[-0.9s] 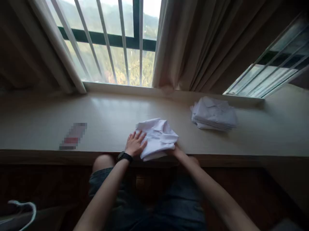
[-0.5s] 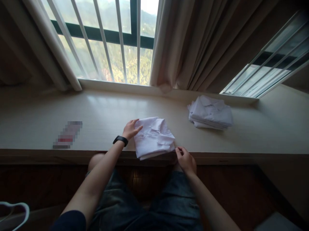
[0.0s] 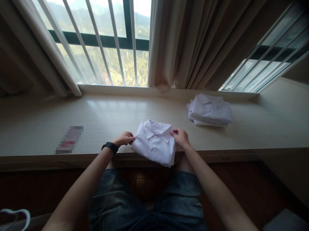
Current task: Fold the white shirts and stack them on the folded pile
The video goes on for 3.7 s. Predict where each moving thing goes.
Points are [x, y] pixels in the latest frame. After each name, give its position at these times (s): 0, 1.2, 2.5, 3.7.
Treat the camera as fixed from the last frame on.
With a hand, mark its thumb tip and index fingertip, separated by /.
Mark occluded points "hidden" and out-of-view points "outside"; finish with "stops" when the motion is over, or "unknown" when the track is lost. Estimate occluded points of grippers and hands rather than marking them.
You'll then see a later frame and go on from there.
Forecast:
white collared shirt: [154, 143] [156, 138] stops
left hand: [136, 138]/[134, 140] [145, 125]/[141, 124] [147, 129]/[148, 122] [152, 131]/[150, 125]
right hand: [171, 134]/[172, 132] [168, 128]/[170, 127] [169, 128]/[171, 127] [158, 128]/[162, 123]

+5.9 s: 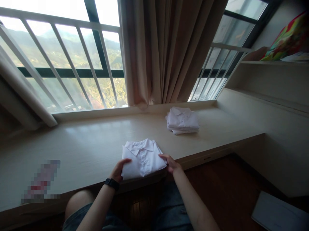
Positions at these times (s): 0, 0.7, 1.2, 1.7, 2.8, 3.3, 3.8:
white collared shirt: [143, 158] [155, 135] [181, 115] [182, 118] hidden hidden [183, 114]
right hand: [159, 155]/[155, 156] [163, 128]/[158, 128] [192, 113]/[197, 111] [173, 119]/[176, 115] unknown

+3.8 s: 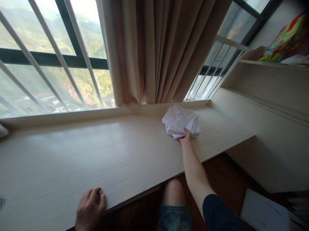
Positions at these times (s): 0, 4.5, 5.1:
pile of folded white shirts: [181, 126] [11, 159] [11, 159]
white long-sleeved shirt: hidden outside [102, 182]
left hand: [102, 193]/[101, 190] [51, 208]/[59, 203] [107, 214]/[124, 181]
right hand: [184, 128]/[183, 127] outside [44, 105]/[67, 108]

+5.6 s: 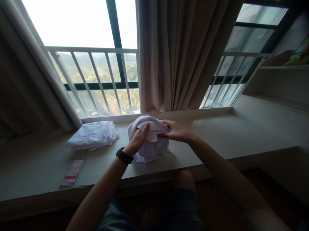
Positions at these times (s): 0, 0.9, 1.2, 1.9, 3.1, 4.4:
white long-sleeved shirt: [149, 138] [153, 132] [149, 136] [159, 163] [160, 166] [160, 169]
left hand: [149, 123]/[153, 125] [101, 128]/[98, 133] [96, 131]/[93, 134] unknown
right hand: [158, 138]/[156, 126] [187, 92]/[190, 96] [191, 94]/[193, 95] [190, 170]/[193, 169] [183, 160]/[184, 157] [196, 169]/[198, 157]

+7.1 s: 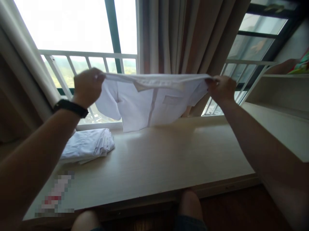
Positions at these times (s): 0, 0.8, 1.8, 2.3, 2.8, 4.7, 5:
white long-sleeved shirt: [152, 99] [146, 156] [149, 165] [148, 165] [149, 164] [153, 165] [154, 165]
left hand: [103, 73]/[97, 78] [119, 189]/[122, 185] [133, 178]/[135, 170] [131, 178]/[131, 171] stops
right hand: [206, 78]/[208, 87] [181, 166]/[183, 165] [191, 182]/[188, 171] [195, 164]/[200, 159] [208, 163]/[209, 164] unknown

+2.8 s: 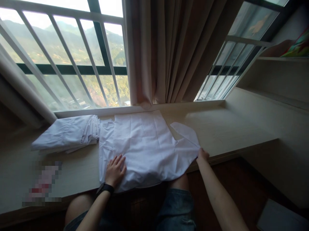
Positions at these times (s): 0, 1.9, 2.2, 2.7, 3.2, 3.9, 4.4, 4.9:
left hand: [125, 165]/[125, 157] [125, 164]/[125, 157] [125, 164]/[125, 157] [125, 166]/[125, 158] [126, 170]/[127, 160] [124, 171]/[127, 158] [124, 169]/[127, 160] [133, 164]/[134, 159]

